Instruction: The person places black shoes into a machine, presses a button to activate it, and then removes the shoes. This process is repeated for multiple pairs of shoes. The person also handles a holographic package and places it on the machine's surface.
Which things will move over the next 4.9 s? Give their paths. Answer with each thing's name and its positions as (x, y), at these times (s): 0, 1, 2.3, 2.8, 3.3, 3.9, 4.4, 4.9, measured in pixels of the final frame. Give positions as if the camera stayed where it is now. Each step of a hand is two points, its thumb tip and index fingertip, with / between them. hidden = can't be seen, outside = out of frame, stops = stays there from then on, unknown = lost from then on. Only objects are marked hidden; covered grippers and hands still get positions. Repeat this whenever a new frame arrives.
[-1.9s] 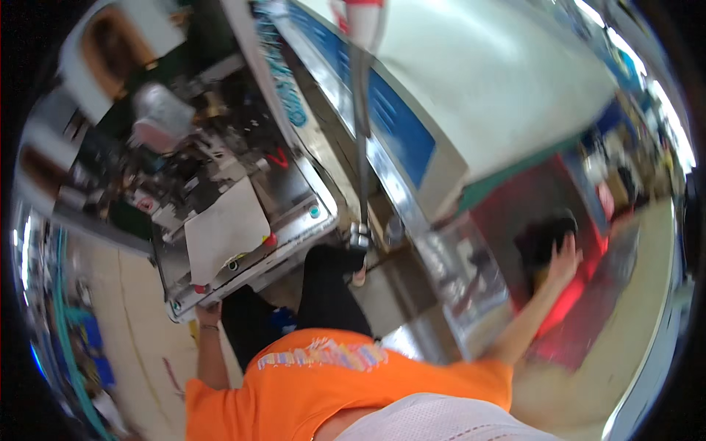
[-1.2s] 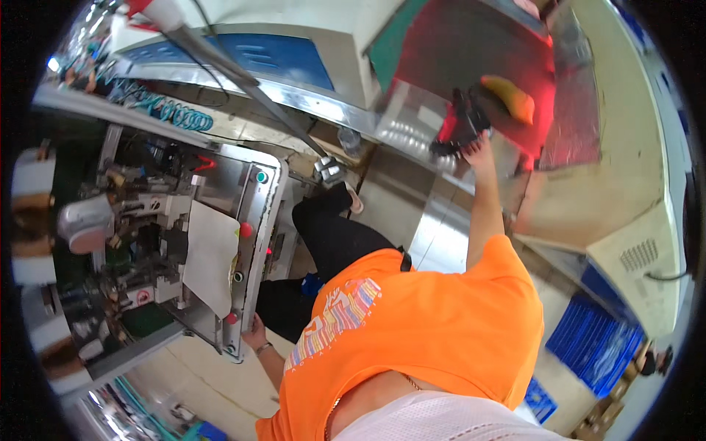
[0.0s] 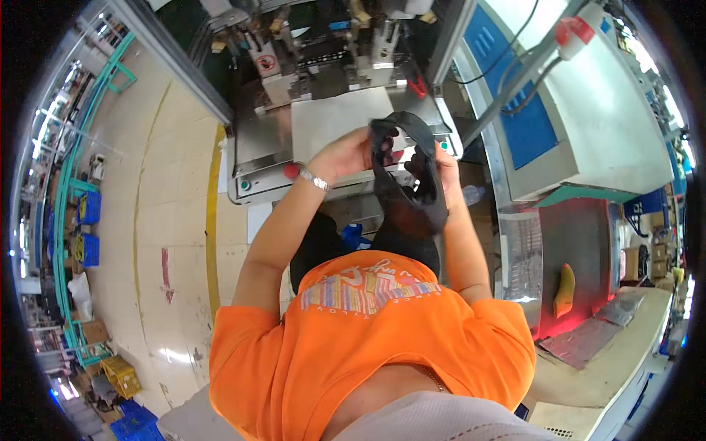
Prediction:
black shoe upper: (408, 176) (218, 153) (216, 13) (230, 4) outside (213, 1) outside outside
left hand: (369, 126)/(395, 135) (310, 139)/(315, 149) outside outside (222, 23)/outside (239, 48)/(230, 19) (248, 46)/(241, 15) (249, 47)/(244, 15)
right hand: (438, 147)/(415, 138) (327, 145)/(325, 141) outside outside (269, 43)/(256, 43) (278, 36)/(269, 40) (287, 36)/(279, 45) (291, 38)/(281, 43)

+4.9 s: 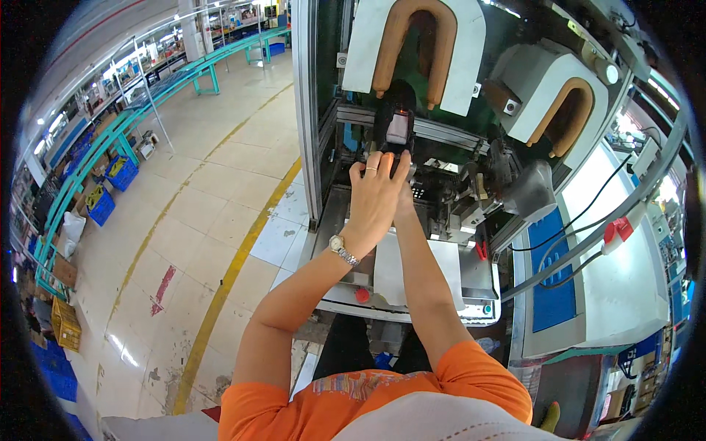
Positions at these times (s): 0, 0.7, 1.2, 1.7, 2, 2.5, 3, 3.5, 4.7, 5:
left hand: (395, 186)/(407, 155) (311, 286)/(293, 270) (303, 280)/(292, 271) (300, 281)/(292, 270) (300, 282)/(292, 270) (296, 281)/(286, 273) (293, 283)/(283, 279) (284, 277)/(274, 275) (327, 273)/(319, 266) (399, 350)/(423, 348)
right hand: (399, 167)/(390, 168) (488, 278)/(488, 278) (484, 301)/(490, 302) (482, 303)/(488, 302) (482, 304)/(488, 304) (480, 304)/(485, 303) (477, 310)/(483, 305) stops

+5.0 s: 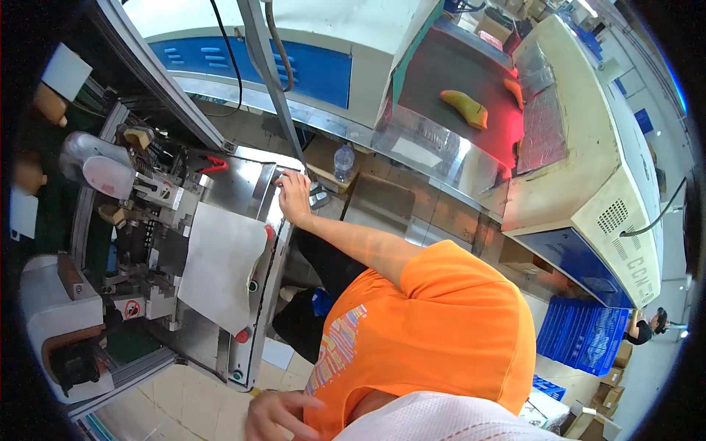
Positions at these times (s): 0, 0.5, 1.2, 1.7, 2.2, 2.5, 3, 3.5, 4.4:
left hand: outside/(269, 430) (341, 433)/(355, 413) (344, 429)/(356, 411) (304, 424)/(313, 404) outside/(334, 428) outside/(313, 420) outside/(320, 429) outside/(274, 438) outside
right hand: (286, 190)/(280, 184) (287, 190)/(282, 184) (286, 190)/(281, 185) (285, 190)/(280, 185) (288, 188)/(282, 183) (288, 187)/(284, 182) (288, 186)/(284, 181) (291, 180)/(284, 175) outside

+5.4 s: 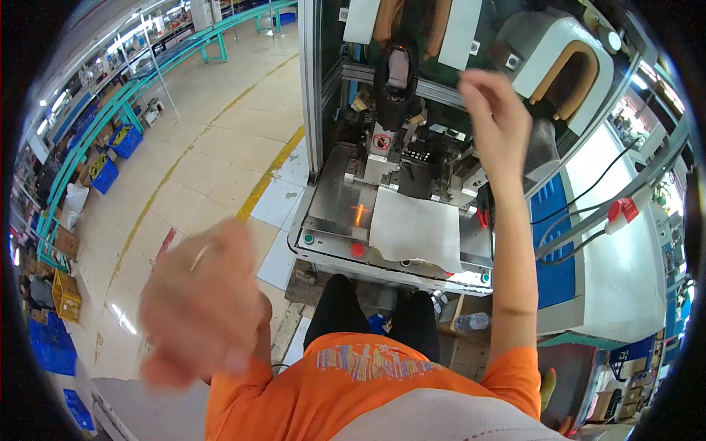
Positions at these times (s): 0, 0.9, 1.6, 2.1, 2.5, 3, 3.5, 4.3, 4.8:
black shoe upper: (396, 82) (458, 186) (485, 361) (561, 407) (556, 408) stops
left hand: (170, 379)/(227, 360) (417, 199)/(432, 183) (488, 342)/(491, 350) (445, 313)/(447, 312) (422, 322)/(424, 320) (403, 312)/(408, 307) (374, 313)/(374, 310) stops
right hand: (471, 92)/(473, 80) (538, 132)/(543, 123) (504, 388)/(508, 378) (569, 427)/(575, 422) (510, 425)/(513, 422) (463, 403)/(480, 405) (458, 400)/(481, 406) (467, 400)/(481, 408) (470, 402)/(481, 407)

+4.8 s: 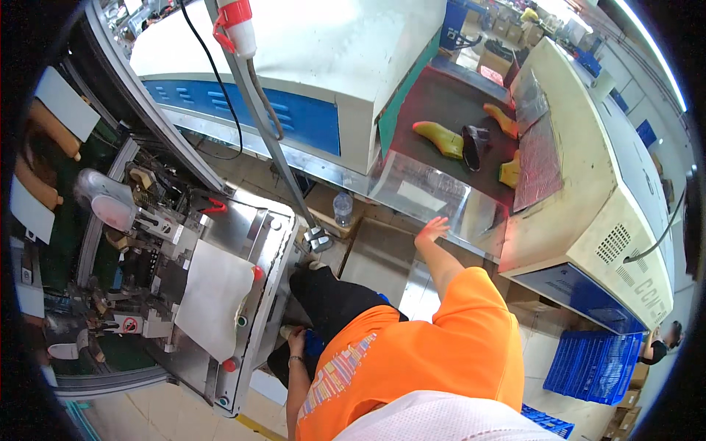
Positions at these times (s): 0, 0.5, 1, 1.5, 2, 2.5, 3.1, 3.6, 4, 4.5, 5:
left hand: (305, 329)/(304, 327) (307, 333)/(303, 327) (301, 330)/(298, 328) (305, 329)/(302, 326) (306, 328)/(303, 327) (309, 332)/(302, 324) (298, 335)/(295, 329) (298, 332)/(295, 328) (304, 329)/(299, 328) (339, 311)/(326, 293) (347, 308)/(337, 285)
right hand: (430, 228)/(439, 216) (429, 229)/(438, 216) (429, 229)/(439, 216) (431, 228)/(440, 215) (431, 228)/(440, 214) (432, 226)/(442, 213) (431, 226)/(442, 213) (430, 229)/(442, 211) (433, 224)/(440, 216) (446, 210)/(452, 211) (446, 213)/(451, 212)

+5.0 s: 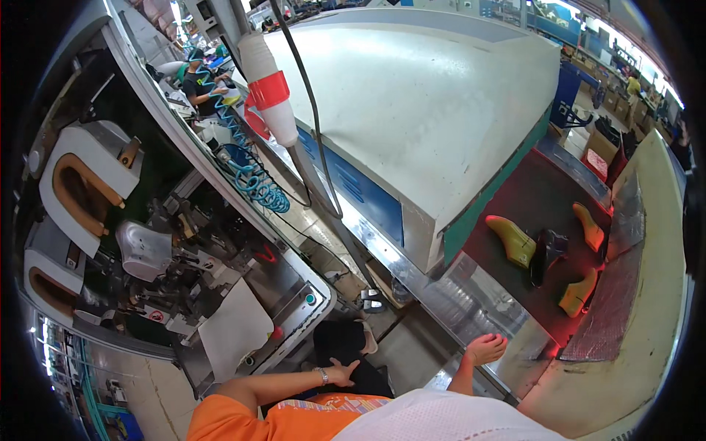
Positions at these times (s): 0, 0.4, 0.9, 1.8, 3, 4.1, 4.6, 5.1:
left hand: (354, 386)/(358, 362) (343, 385)/(357, 355) (340, 384)/(356, 356) unknown
right hand: (494, 336)/(499, 336) (492, 333)/(499, 334) (492, 334)/(499, 334) (494, 334)/(500, 335) (476, 338)/(491, 327) (477, 337)/(482, 322) (478, 337)/(488, 325) (475, 353)/(488, 328)

